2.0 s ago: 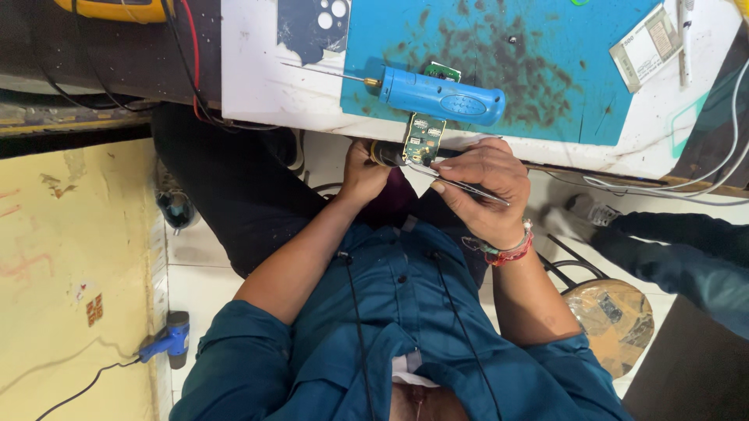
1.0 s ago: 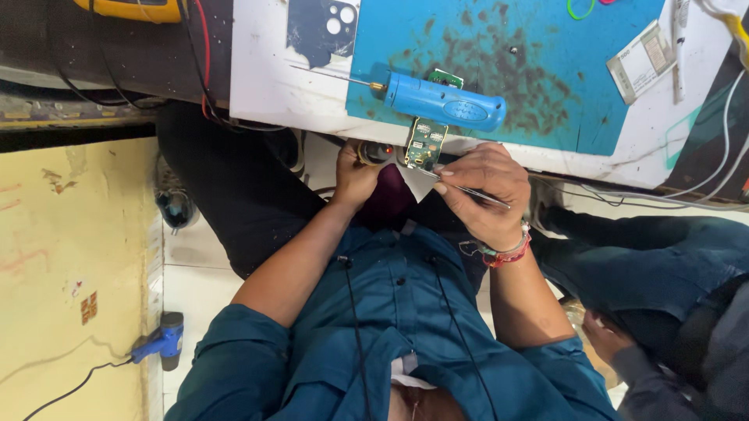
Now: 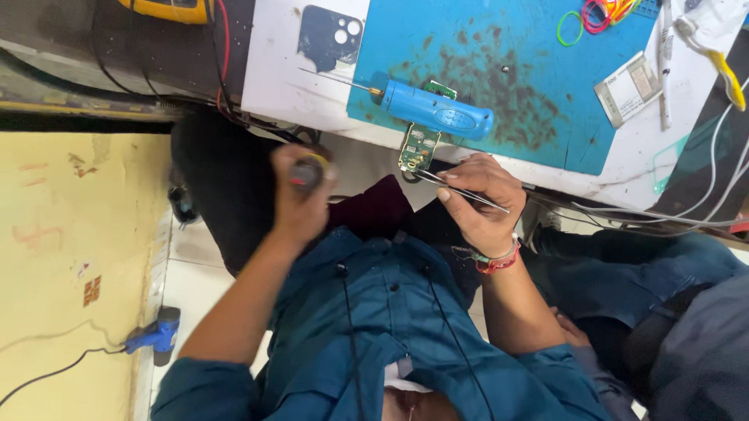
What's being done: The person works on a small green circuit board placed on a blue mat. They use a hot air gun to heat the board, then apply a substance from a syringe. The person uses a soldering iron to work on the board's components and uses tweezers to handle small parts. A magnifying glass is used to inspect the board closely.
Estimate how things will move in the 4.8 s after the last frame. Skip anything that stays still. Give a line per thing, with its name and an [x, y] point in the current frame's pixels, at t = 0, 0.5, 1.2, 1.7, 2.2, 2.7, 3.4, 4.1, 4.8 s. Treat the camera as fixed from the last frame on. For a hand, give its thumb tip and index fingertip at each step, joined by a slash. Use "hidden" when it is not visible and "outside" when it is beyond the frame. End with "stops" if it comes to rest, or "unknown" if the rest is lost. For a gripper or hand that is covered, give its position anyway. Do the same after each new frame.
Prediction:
small green circuit board: [425, 130] [425, 130] [425, 130] [425, 130] [417, 136] [435, 99] [450, 93] [484, 81] [516, 51]
black hot air gun: [308, 173] [249, 111] outside outside stops
metal tweezers: [463, 192] [468, 194] [475, 190] [516, 170] [474, 96] [574, 131] [615, 127] [628, 34] [608, 141]
blue tool with long metal tip: [437, 111] [437, 111] [437, 111] [437, 111] [430, 98] [549, 81] [585, 91] [596, 85] [610, 76]
left hand: [328, 169]/[312, 151] outside [143, 33]/outside [417, 136]/[416, 102] [432, 150]/[404, 118] [439, 120]/[420, 86] [450, 115]/[450, 73] [477, 103]/[480, 60] [452, 120]/[449, 56]
right hand: [440, 190]/[449, 180] [442, 192]/[451, 181] [449, 189]/[460, 177] [493, 167]/[501, 151] [440, 125]/[457, 80] [541, 108]/[593, 83] [560, 121]/[623, 98] [566, 37]/outside [557, 137]/[595, 126]

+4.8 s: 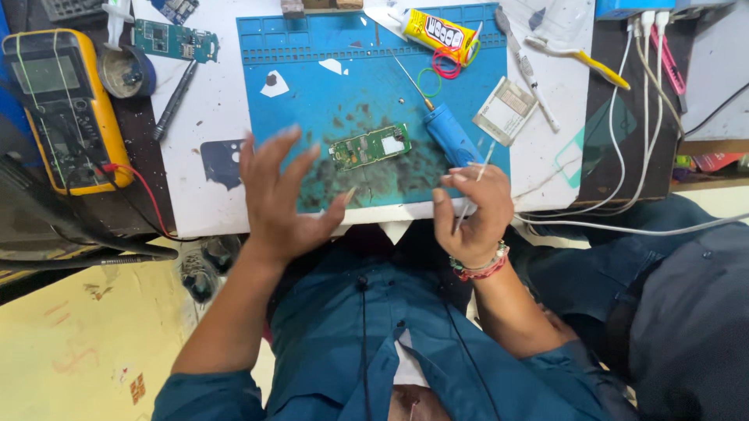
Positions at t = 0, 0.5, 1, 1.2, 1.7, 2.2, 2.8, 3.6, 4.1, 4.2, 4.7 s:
metal tweezers: [477, 181] [488, 147] [532, 158] [527, 153] [504, 151] [509, 156] [520, 151] [491, 178] [410, 142] [399, 144] [388, 147]
clear plastic syringe: [117, 18] [117, 18] [117, 18] [117, 18] [117, 18] [117, 18] outside [230, 71] [295, 130] [298, 132] [303, 134]
left hand: [351, 196]/[322, 156] [374, 188]/[367, 178] [359, 170]/[348, 153] [370, 190]/[362, 167] [314, 232]/[315, 215] [245, 172]/[222, 139] [204, 56]/[177, 25] [245, 90]/[236, 76] [307, 143]/[305, 120] stops
right hand: [441, 185]/[457, 176] [444, 167]/[467, 147] [497, 166]/[528, 139] [487, 153]/[522, 128] [469, 152]/[501, 126] [471, 155]/[508, 129] [484, 153]/[517, 126] [476, 171]/[487, 158] [392, 146]/[397, 129] [381, 147]/[386, 130] [367, 149]/[373, 134]

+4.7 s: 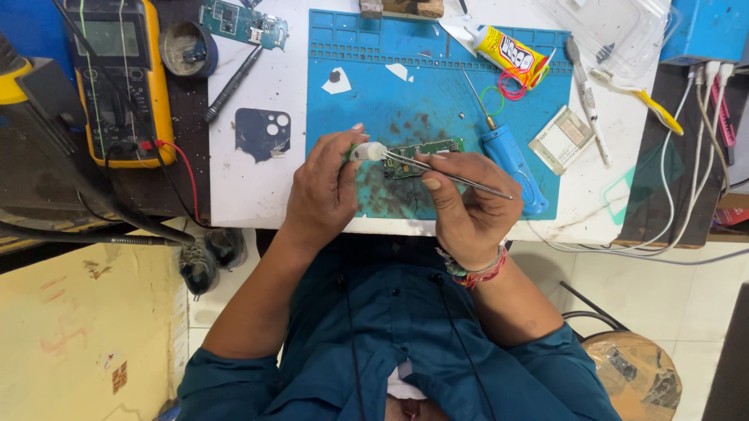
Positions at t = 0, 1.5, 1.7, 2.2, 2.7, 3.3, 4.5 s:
metal tweezers: [451, 175] [452, 175] [459, 181] [438, 190] [426, 179] stops
clear plastic syringe: [366, 152] [367, 152] [358, 126] [343, 94] stops
left hand: [353, 158]/[360, 131] [353, 159]/[360, 126] [345, 140]/[349, 105] [370, 167]/[364, 148] [389, 181]/[376, 160] stops
right hand: [427, 174]/[436, 159] [430, 173]/[438, 158] [438, 178]/[444, 164] [429, 182]/[430, 168] [418, 177]/[420, 164] stops

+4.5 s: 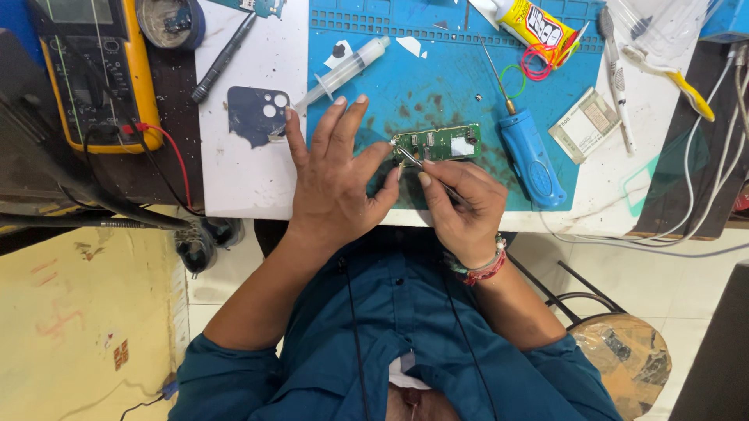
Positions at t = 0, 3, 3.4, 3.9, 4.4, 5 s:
metal tweezers: [431, 173] [461, 44] stops
dark grey soldering iron: hidden hidden [533, 158] [458, 202] [448, 205] [445, 203]
right hand: [425, 175]/[430, 163] [446, 205]/[465, 193] [518, 156]/[529, 138] [445, 193]/[456, 180] [428, 193]/[441, 184] [424, 189]/[437, 181]

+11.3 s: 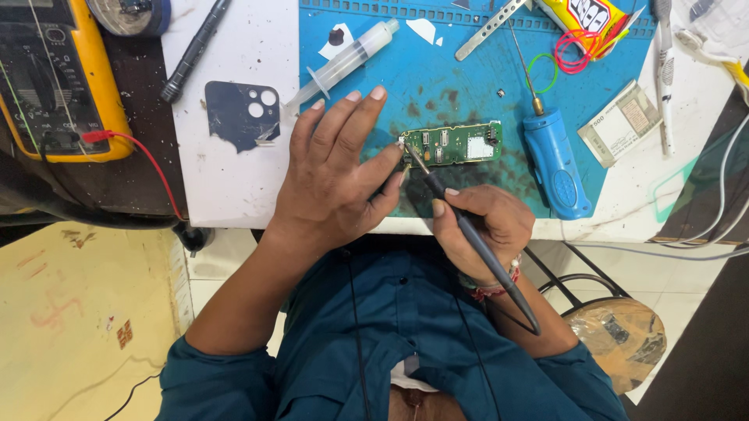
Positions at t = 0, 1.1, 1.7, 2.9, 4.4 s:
dark grey soldering iron: [461, 220] [461, 218] [572, 280] [462, 222] [463, 217]
right hand: [437, 201]/[452, 194] [439, 199]/[452, 193] [556, 279]/[588, 283] [436, 196]/[448, 191] [434, 193]/[446, 188]

